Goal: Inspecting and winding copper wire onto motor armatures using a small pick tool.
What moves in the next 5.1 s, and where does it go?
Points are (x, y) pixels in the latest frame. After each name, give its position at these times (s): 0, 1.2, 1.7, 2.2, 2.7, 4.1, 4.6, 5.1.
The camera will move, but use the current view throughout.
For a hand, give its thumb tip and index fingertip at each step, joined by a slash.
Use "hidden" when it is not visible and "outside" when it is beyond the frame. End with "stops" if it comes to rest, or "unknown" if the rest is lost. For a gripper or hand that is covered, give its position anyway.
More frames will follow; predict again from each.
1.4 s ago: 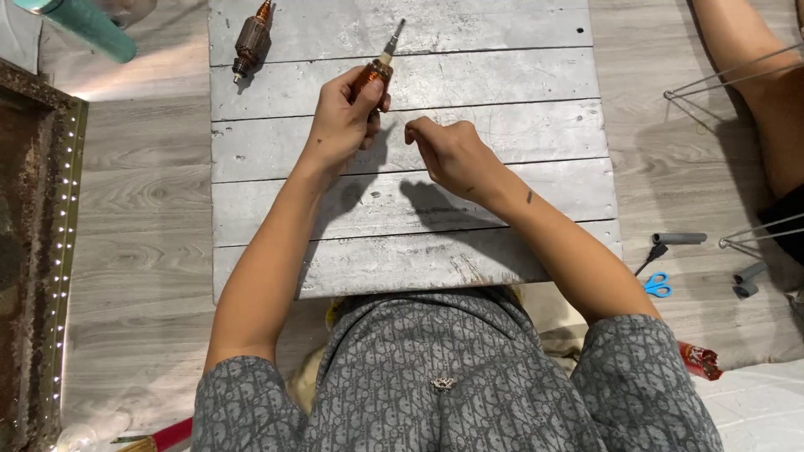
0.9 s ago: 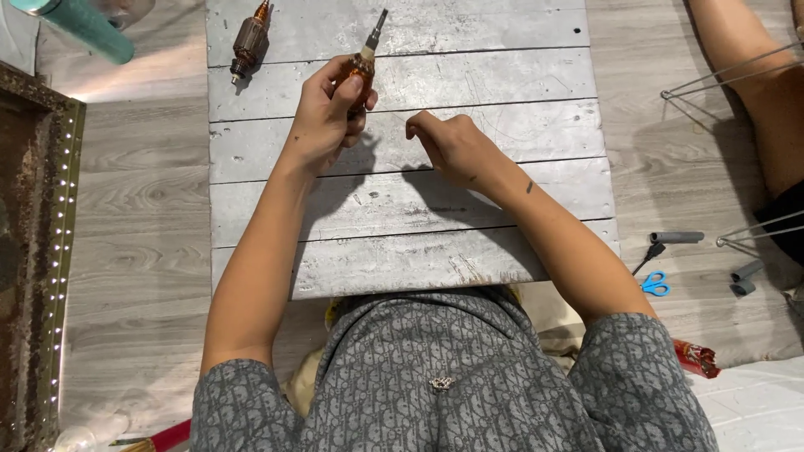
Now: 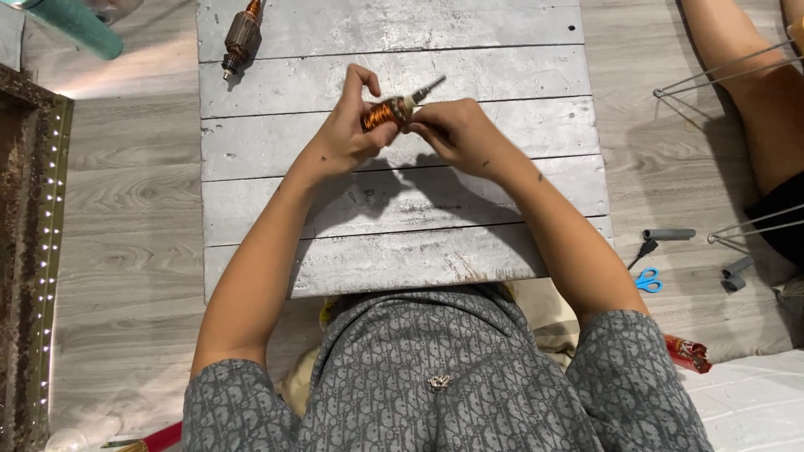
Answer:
copper-wound motor armature: (386, 114) (376, 104) (408, 150) (362, 81) (381, 112) (395, 173) (406, 183) (356, 74)
left hand: (391, 125)/(376, 89) (382, 120)/(382, 82) (412, 170)/(405, 125) (378, 90)/(363, 70) (382, 136)/(372, 84) (392, 190)/(391, 163) (408, 199)/(407, 174) (373, 86)/(346, 61)
right hand: (413, 130)/(408, 129) (416, 129)/(410, 131) (437, 122)/(426, 124) (413, 131)/(407, 127) (419, 132)/(413, 140) (449, 111)/(439, 113) (457, 94)/(446, 98) (415, 132)/(408, 130)

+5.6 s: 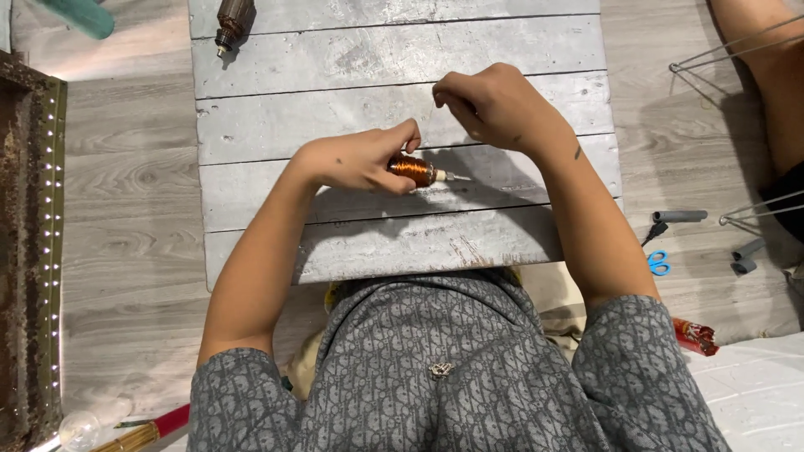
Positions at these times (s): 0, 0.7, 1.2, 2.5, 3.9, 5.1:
copper-wound motor armature: (410, 171) (332, 36) (370, 98) (406, 144) (408, 164) (376, 67)
left hand: (418, 185)/(406, 156) (343, 42)/(315, 33) (370, 126)/(368, 82) (414, 155)/(396, 129) (410, 169)/(401, 157) (381, 83)/(354, 59)
right hand: (451, 100)/(443, 101) (422, 110)/(413, 111) (431, 94)/(424, 107) (434, 108)/(428, 115) (435, 100)/(431, 104) (421, 93)/(422, 111)

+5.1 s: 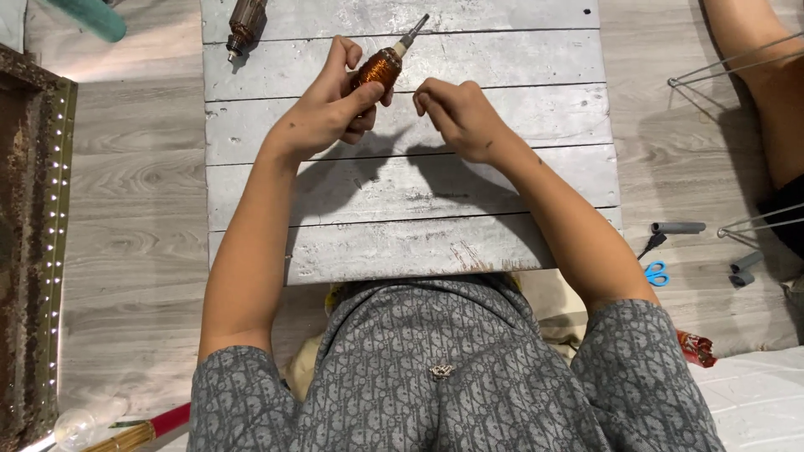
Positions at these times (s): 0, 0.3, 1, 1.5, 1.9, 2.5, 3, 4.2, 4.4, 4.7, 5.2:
copper-wound motor armature: (377, 73) (406, 129) (369, 56) (388, 94) (411, 150) (404, 157) (393, 102) (390, 106) (385, 135) (400, 144) (404, 168)
left hand: (382, 88)/(356, 65) (406, 142)/(399, 111) (383, 67)/(353, 55) (388, 111)/(365, 66) (412, 159)/(407, 128) (400, 168)/(399, 134) (389, 126)/(370, 92) (387, 128)/(375, 89) (375, 156)/(379, 106) (391, 161)/(388, 123) (398, 184)/(394, 142)
right hand: (421, 99)/(421, 117) (453, 119)/(422, 116) (409, 108)/(405, 112) (426, 114)/(425, 127) (439, 127)/(438, 138) (431, 116)/(428, 124) (416, 137)/(418, 151) (408, 148)/(419, 156) (419, 148)/(418, 162) (427, 125)/(441, 138) (430, 111)/(433, 129)

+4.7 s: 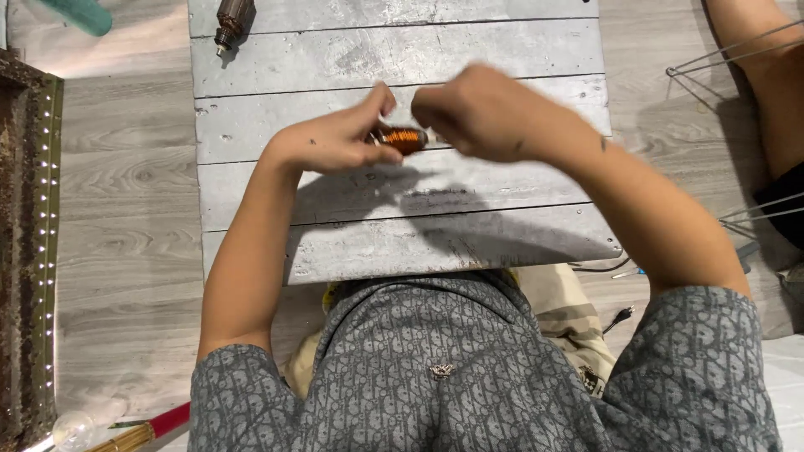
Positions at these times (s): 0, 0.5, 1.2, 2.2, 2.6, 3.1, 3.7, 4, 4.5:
copper-wound motor armature: (402, 139) (406, 164) (406, 169) (401, 120) (401, 143) (384, 63) (405, 99) (403, 147) (393, 97)
left hand: (393, 157)/(390, 118) (400, 180)/(396, 137) (402, 185)/(394, 144) (406, 149)/(415, 90) (396, 164)/(392, 119) (389, 86)/(366, 42) (407, 118)/(390, 82) (404, 170)/(394, 120) (391, 121)/(371, 76)
right hand: (430, 120)/(444, 134) (432, 106)/(436, 125) (434, 108)/(435, 129) (451, 111)/(457, 133) (451, 101)/(452, 126) (434, 134)/(431, 156) (427, 139)/(426, 152) (441, 103)/(444, 123) (424, 144)/(438, 166)

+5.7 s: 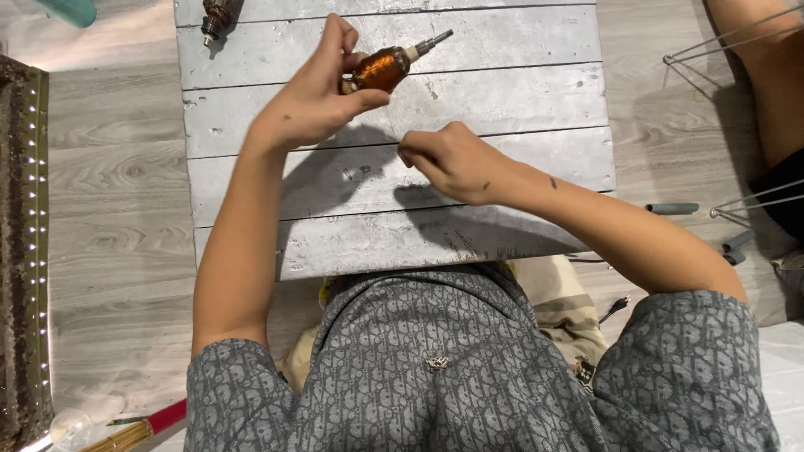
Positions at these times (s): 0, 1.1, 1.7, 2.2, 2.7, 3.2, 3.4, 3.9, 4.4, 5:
copper-wound motor armature: (381, 70) (361, 58) (411, 132) (407, 164) (401, 136) (395, 121) (413, 124) (348, 103) (303, 99) (277, 20)
left hand: (383, 99)/(356, 50) (370, 90)/(338, 52) (409, 153)/(405, 108) (399, 186)/(396, 134) (398, 164)/(422, 123) (392, 148)/(416, 103) (406, 151)/(433, 105) (346, 134)/(368, 82) (305, 129)/(328, 77) (299, 41)/outside
right hand: (409, 156)/(412, 170) (419, 160)/(427, 183) (428, 151)/(434, 170) (441, 106)/(445, 132) (446, 110)/(445, 134) (487, 109)/(472, 31) (457, 165)/(438, 69) (584, 124)/(576, 100) (653, 112)/(645, 129) (653, 128)/(694, 43)

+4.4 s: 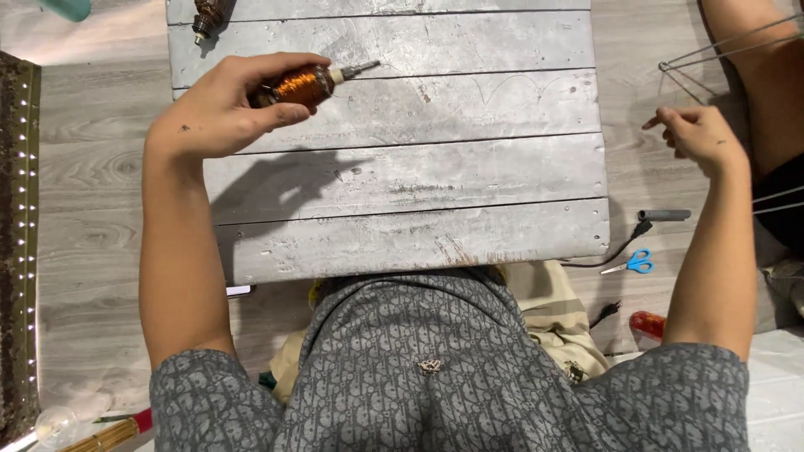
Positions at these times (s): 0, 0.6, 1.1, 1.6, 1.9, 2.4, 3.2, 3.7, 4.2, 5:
copper-wound motor armature: (300, 88) (273, 3) (352, 20) (342, 21) (359, 44) (337, 15) (406, 109) (377, 47) (405, 119) (385, 60)
left hand: (302, 119)/(326, 65) (296, 26)/outside (371, 44)/outside (366, 40)/outside (376, 60)/(367, 17) (355, 33)/outside (411, 126)/(399, 93) (385, 64)/(373, 47) (404, 134)/(402, 110) (380, 74)/(375, 53)
right hand: (658, 111)/(650, 128) (658, 127)/(705, 40) (393, 32)/outside (419, 88)/(410, 90) (436, 41)/(416, 66) (417, 65)/(408, 77) (419, 91)/(416, 93) (410, 80)/(408, 77) (431, 86)/(430, 82) (412, 94)/(400, 84)

